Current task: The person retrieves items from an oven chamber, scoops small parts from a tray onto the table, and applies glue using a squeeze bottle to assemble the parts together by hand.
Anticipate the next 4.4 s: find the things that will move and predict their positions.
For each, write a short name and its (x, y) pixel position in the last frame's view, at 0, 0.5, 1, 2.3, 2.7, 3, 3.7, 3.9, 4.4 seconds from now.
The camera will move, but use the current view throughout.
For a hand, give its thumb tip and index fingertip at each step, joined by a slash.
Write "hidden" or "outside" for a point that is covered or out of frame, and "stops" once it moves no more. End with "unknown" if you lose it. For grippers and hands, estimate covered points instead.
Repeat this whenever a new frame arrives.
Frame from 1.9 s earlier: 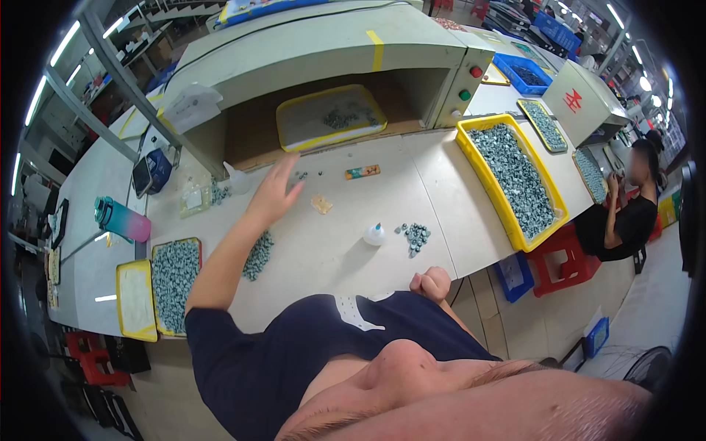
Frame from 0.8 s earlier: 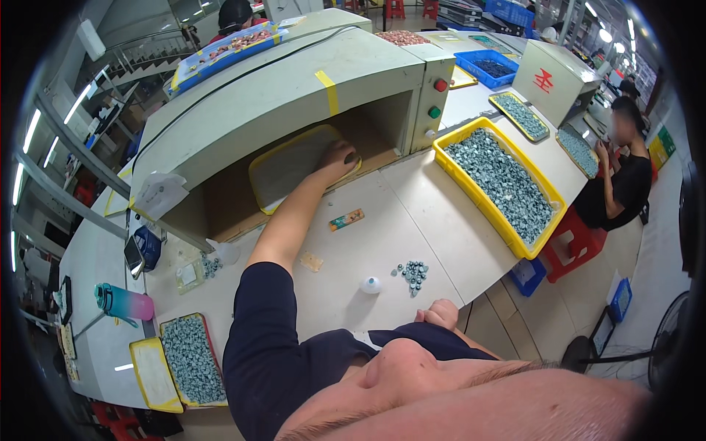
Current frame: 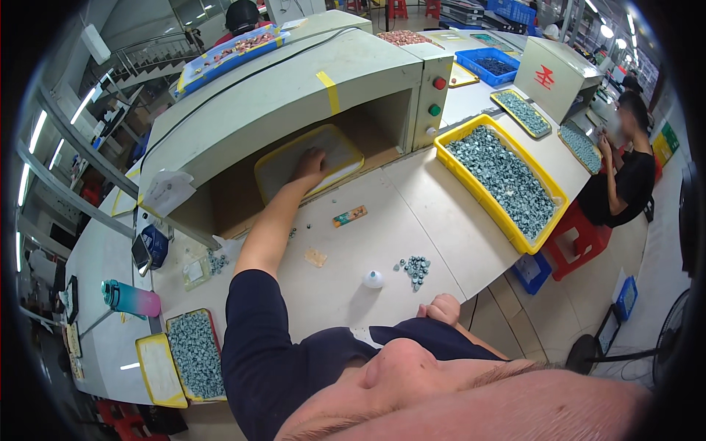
left hand: (325, 163)/(322, 160) (323, 162)/(328, 152) (315, 168)/(313, 167) (258, 276)/(254, 280) (247, 292)/(255, 295) (219, 289)/(243, 276) (294, 166)/(280, 158) (305, 173)/(289, 164) (295, 169)/(291, 167)

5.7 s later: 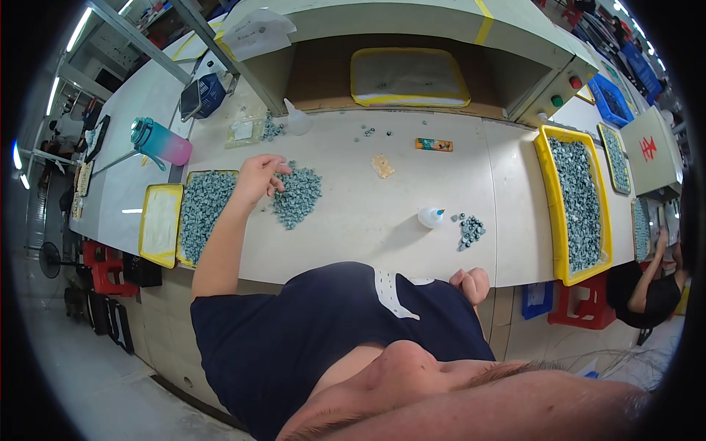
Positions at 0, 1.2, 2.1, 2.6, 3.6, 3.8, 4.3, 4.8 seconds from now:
left hand: (278, 158)/(285, 168) (413, 78)/(414, 77) (416, 90)/(417, 84) (290, 198)/(292, 193) (314, 210)/(295, 175) (323, 212)/(308, 176) (318, 186)/(316, 170) (295, 188)/(302, 187)
right hand: (464, 267)/(463, 285) (456, 268)/(458, 283) (457, 266)/(459, 281) (450, 243)/(482, 221) (448, 208)/(444, 197) (444, 210)/(439, 198) (464, 205)/(472, 184) (562, 207)/(566, 205)

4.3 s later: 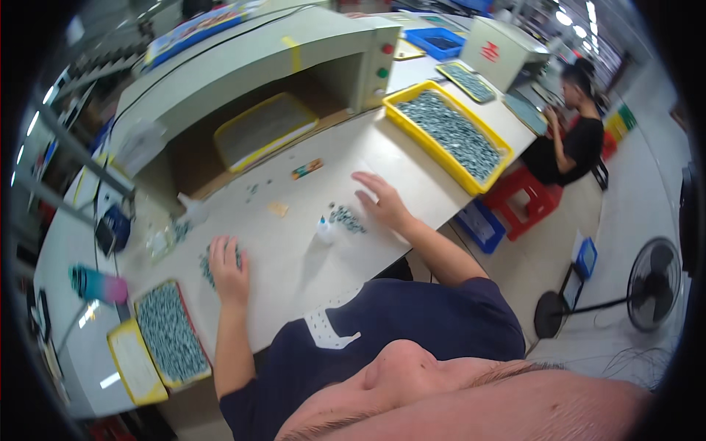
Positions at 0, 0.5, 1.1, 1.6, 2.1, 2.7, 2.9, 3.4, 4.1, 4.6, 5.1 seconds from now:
left hand: (242, 254)/(233, 241) (225, 266)/(229, 261) (218, 266)/(223, 266) (219, 267)/(223, 265) (220, 270)/(225, 269) (213, 271)/(218, 269) (210, 270)/(215, 269) (209, 269)/(214, 266) (214, 271)/(219, 268) stops
right hand: (360, 197)/(356, 178) (444, 148)/(448, 146) (446, 137)/(451, 146) (368, 178)/(380, 182) (344, 215)/(342, 208) (458, 119)/(462, 121) (427, 122)/(433, 121) (428, 138)/(431, 136) (367, 173)/(373, 172) (351, 210)/(344, 195) (449, 126)/(451, 117)

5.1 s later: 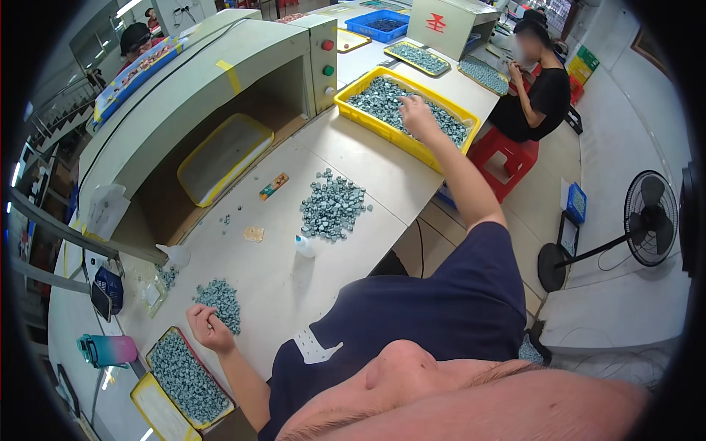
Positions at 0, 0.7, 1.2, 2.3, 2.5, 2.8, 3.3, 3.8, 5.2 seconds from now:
right hand: (400, 108)/(400, 97) (400, 126)/(407, 129) (336, 161)/(347, 160) (434, 150)/(431, 145) (409, 136)/(401, 126) (372, 111)/(357, 101) (408, 124)/(398, 117) (394, 123)/(403, 122) (340, 231)/(328, 178)

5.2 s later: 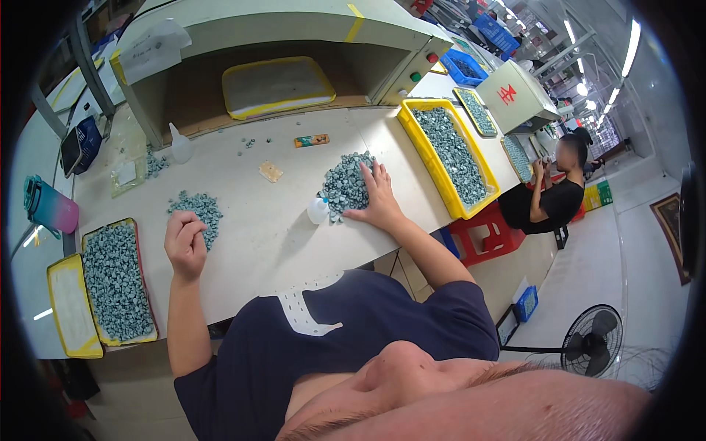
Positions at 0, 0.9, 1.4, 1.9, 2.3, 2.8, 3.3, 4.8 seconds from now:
handful of small gray-green parts: hidden hidden hidden hidden hidden (206, 216) (251, 235) (259, 247)
left hand: (195, 225)/(200, 226) (179, 208)/(178, 196) (232, 213)/(221, 191) (232, 211)/(230, 207) (207, 173)/(208, 182) (199, 193)/(209, 191) (253, 214)/(264, 219) (266, 221)/(274, 217)
right hand: (346, 214)/(366, 162) (330, 203)/(323, 193) (308, 223)/(316, 179) (308, 217)/(307, 193) (309, 217)/(309, 193) (313, 216)/(315, 190) (317, 215)/(317, 196) (310, 227)/(310, 202)

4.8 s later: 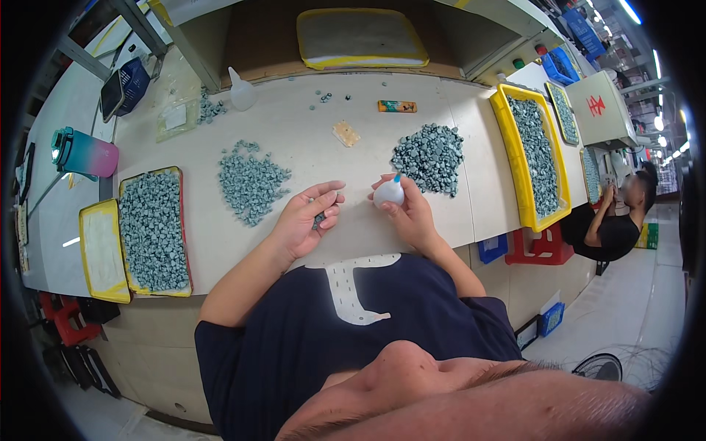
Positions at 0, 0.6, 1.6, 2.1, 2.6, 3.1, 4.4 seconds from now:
white squeeze glue bottle with blue tip: (388, 194) (378, 201) (391, 202) (393, 202) (389, 204) (389, 205) (347, 167)
handful of small gray-green parts: (319, 218) (320, 220) (328, 222) (327, 224) (328, 223) (330, 222) (334, 223)
left hand: (332, 192)/(341, 187) (333, 193)/(341, 190) (335, 193)/(337, 209) (337, 195)/(341, 202) (337, 197)/(340, 204) (338, 197)/(341, 205) (343, 202)/(342, 213)
right hand: (380, 205)/(385, 178) (369, 214)/(372, 185) (387, 214)/(398, 190) (391, 214)/(399, 192) (392, 217)/(395, 195) (393, 216)/(394, 197) (401, 178)/(393, 170)

